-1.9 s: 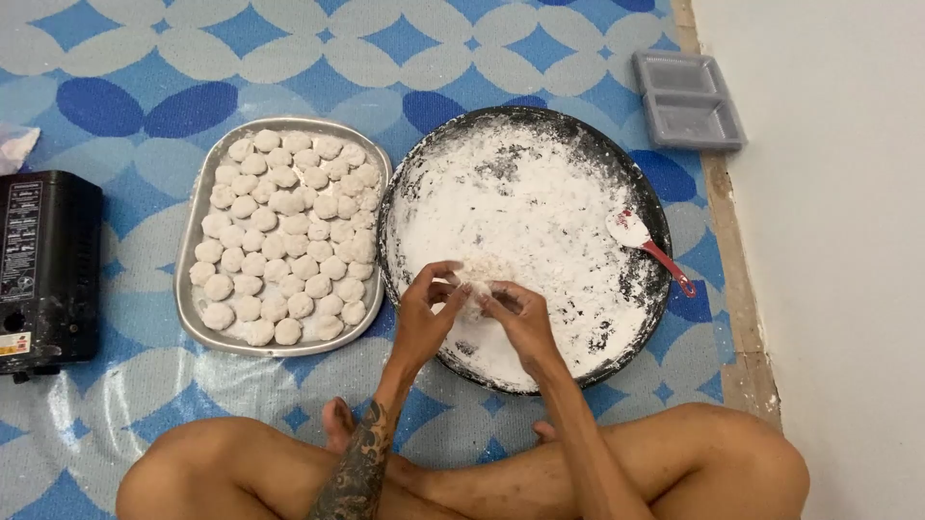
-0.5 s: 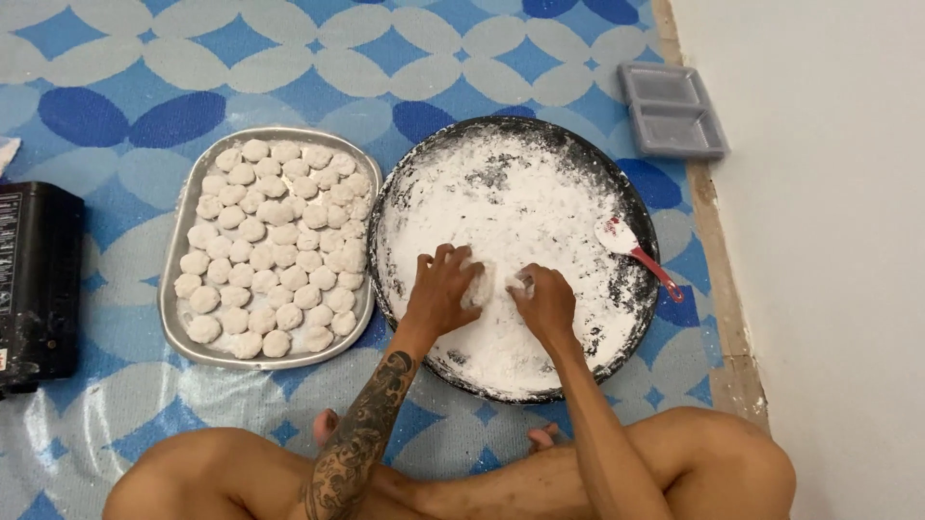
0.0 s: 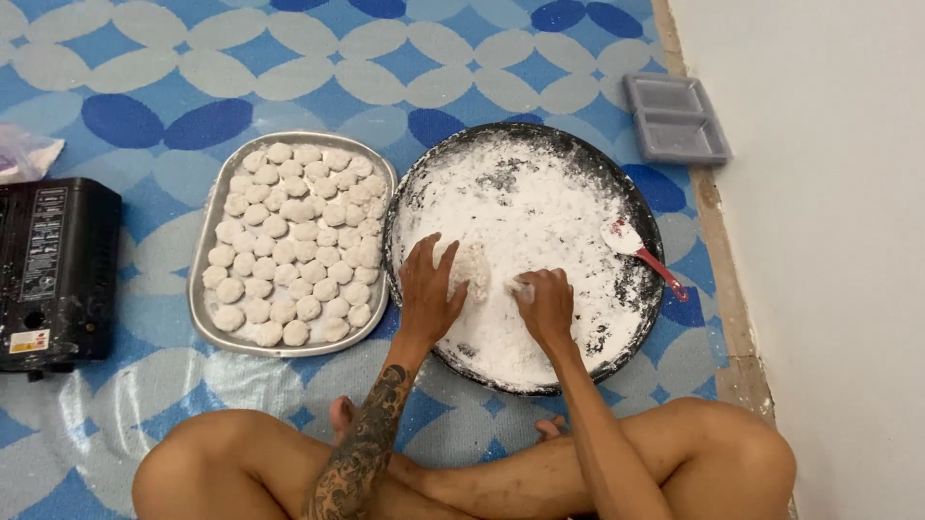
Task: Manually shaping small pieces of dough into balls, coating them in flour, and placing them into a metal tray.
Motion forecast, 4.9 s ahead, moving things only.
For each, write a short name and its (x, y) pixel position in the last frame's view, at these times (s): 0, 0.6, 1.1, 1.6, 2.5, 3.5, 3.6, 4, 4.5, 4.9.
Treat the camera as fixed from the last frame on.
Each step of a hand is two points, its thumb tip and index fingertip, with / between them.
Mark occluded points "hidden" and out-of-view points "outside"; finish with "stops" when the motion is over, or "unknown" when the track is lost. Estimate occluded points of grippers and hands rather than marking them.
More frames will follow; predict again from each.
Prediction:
small dough ball: (515, 286) (499, 305) (494, 308) (483, 312) (488, 304) stops
left hand: (463, 281)/(457, 245) (487, 320)/(493, 291) (490, 314)/(488, 299) (480, 306)/(485, 292) (478, 301)/(479, 292) (481, 305)/(481, 284) (481, 306)/(481, 290) stops
right hand: (518, 294)/(519, 282) (499, 324)/(506, 293) (491, 318)/(499, 301) (488, 311)/(486, 314) (495, 304)/(501, 302) (491, 311)/(498, 289) (489, 313)/(504, 281) (490, 307)/(498, 296) (499, 305)/(504, 295) (483, 314)/(491, 293)

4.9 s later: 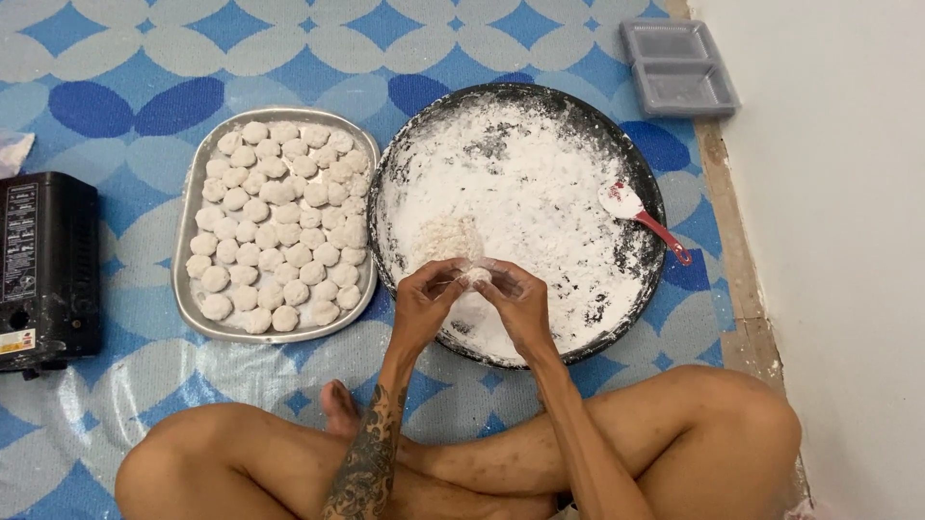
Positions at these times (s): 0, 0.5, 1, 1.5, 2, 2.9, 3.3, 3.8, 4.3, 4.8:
right hand: (472, 286)/(480, 264) (472, 287)/(481, 271) (467, 290)/(477, 271) (479, 278)/(483, 270) (481, 274)/(484, 270) (479, 276)/(489, 263) (472, 284)/(484, 259) (490, 268)/(481, 266) (475, 273)/(472, 270) (479, 276)/(482, 267)

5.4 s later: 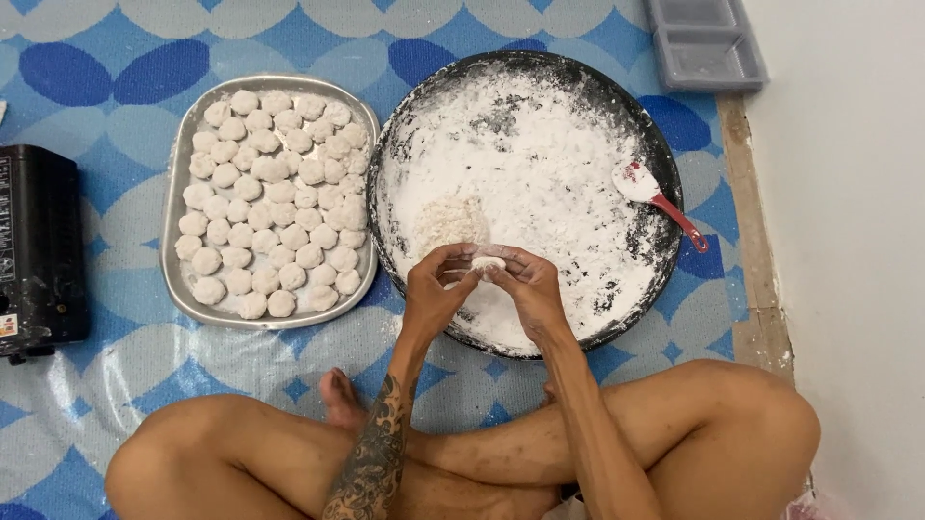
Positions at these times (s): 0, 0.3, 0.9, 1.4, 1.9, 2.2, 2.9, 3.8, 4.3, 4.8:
left hand: (482, 270)/(472, 249) (470, 260)/(477, 253) (479, 263)/(478, 252) (478, 266)/(471, 256) (484, 267)/(477, 252) (486, 266)/(482, 250) (487, 278)/(481, 258) (469, 252)/(485, 246) (489, 281)/(483, 253) (482, 269)/(482, 251)

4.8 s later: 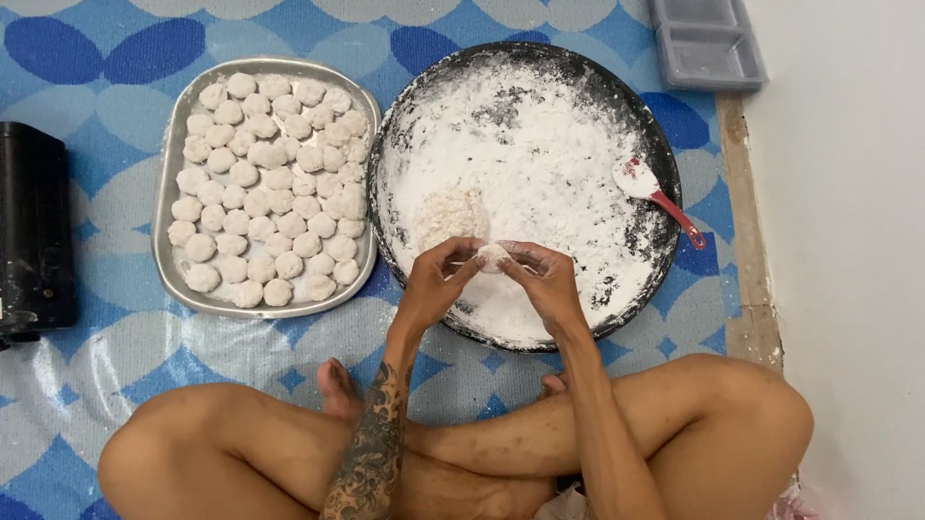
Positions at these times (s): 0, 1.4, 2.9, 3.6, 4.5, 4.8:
small dough ball: (491, 257) (489, 278) (480, 259) (493, 282) (474, 255) (480, 254)
left hand: (483, 260)/(482, 243) (446, 245)/(453, 234) (476, 254)/(475, 245) (443, 238)/(451, 224) (473, 255)/(472, 246) (485, 272)/(479, 242)
right hand: (498, 264)/(500, 247) (499, 284)/(489, 281) (482, 273)/(483, 259) (493, 288)/(490, 280) (497, 259)/(488, 246) (490, 254)/(493, 239)

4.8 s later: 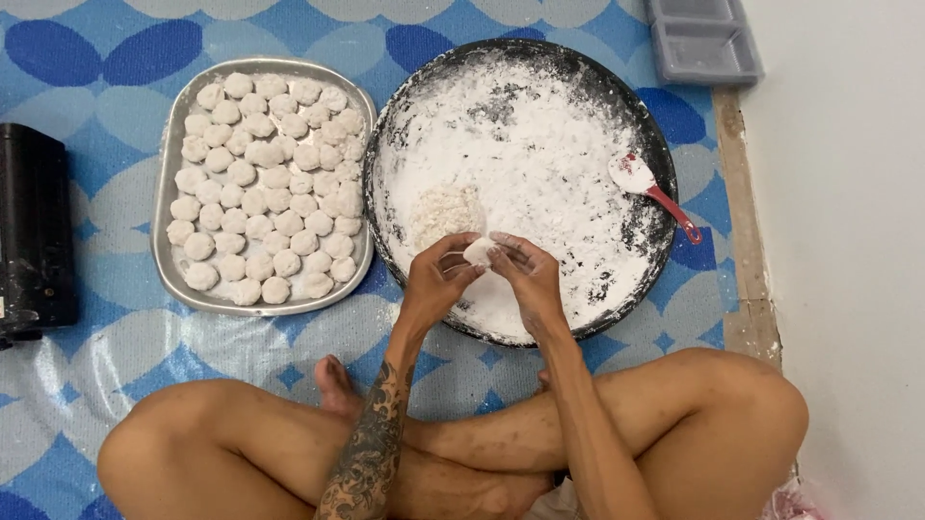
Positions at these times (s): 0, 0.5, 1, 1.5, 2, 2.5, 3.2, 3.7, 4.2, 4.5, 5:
left hand: (484, 269)/(477, 239) (474, 252)/(469, 238) (480, 261)/(478, 249) (485, 275)/(483, 240) (473, 269)/(472, 242) (471, 260)/(463, 239) (485, 265)/(481, 240) stops
right hand: (488, 251)/(491, 236) (477, 266)/(485, 254) (490, 252)/(488, 257) (497, 256)/(498, 236) (496, 262)/(493, 240) (493, 258)/(497, 242) (494, 249)/(492, 255) stops

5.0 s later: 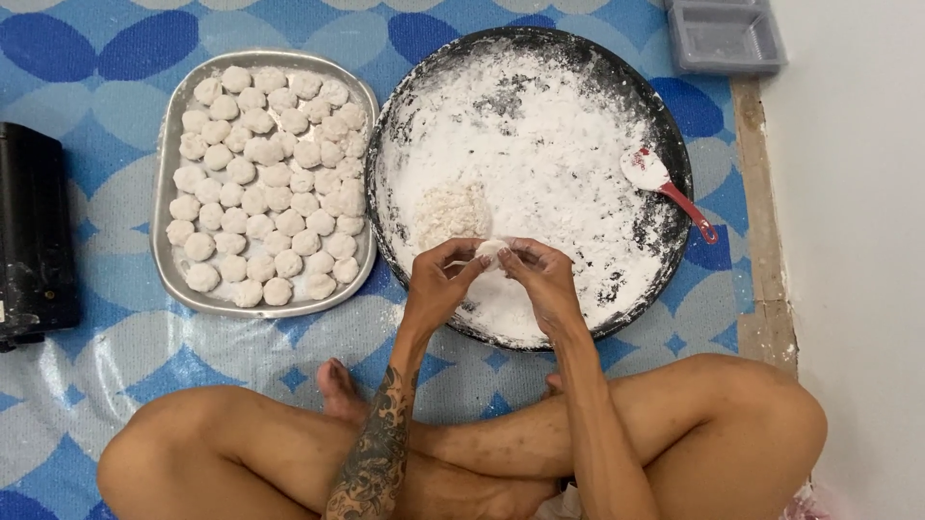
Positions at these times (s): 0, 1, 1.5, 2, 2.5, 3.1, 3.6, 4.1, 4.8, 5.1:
small dough ball: (491, 251) (487, 252) (483, 252) (486, 258) (457, 246) (318, 118) (304, 123) stops
left hand: (488, 262)/(484, 246) (483, 252)/(472, 231) (487, 262)/(477, 240) (482, 258)/(481, 243) (458, 251)/(454, 231) (306, 130)/(295, 110) (362, 143)/(364, 128) (459, 247)/(441, 186) (478, 249)/(427, 175) (480, 247)/(441, 189)
right hand: (498, 249)/(499, 245) (488, 256)/(492, 247) (492, 253)/(494, 253) (491, 254)/(491, 252) (468, 240)/(469, 244) (335, 125)/(343, 114) (466, 161)/(466, 147) (461, 207)/(476, 187) (452, 208)/(438, 180) (461, 205)/(455, 193)

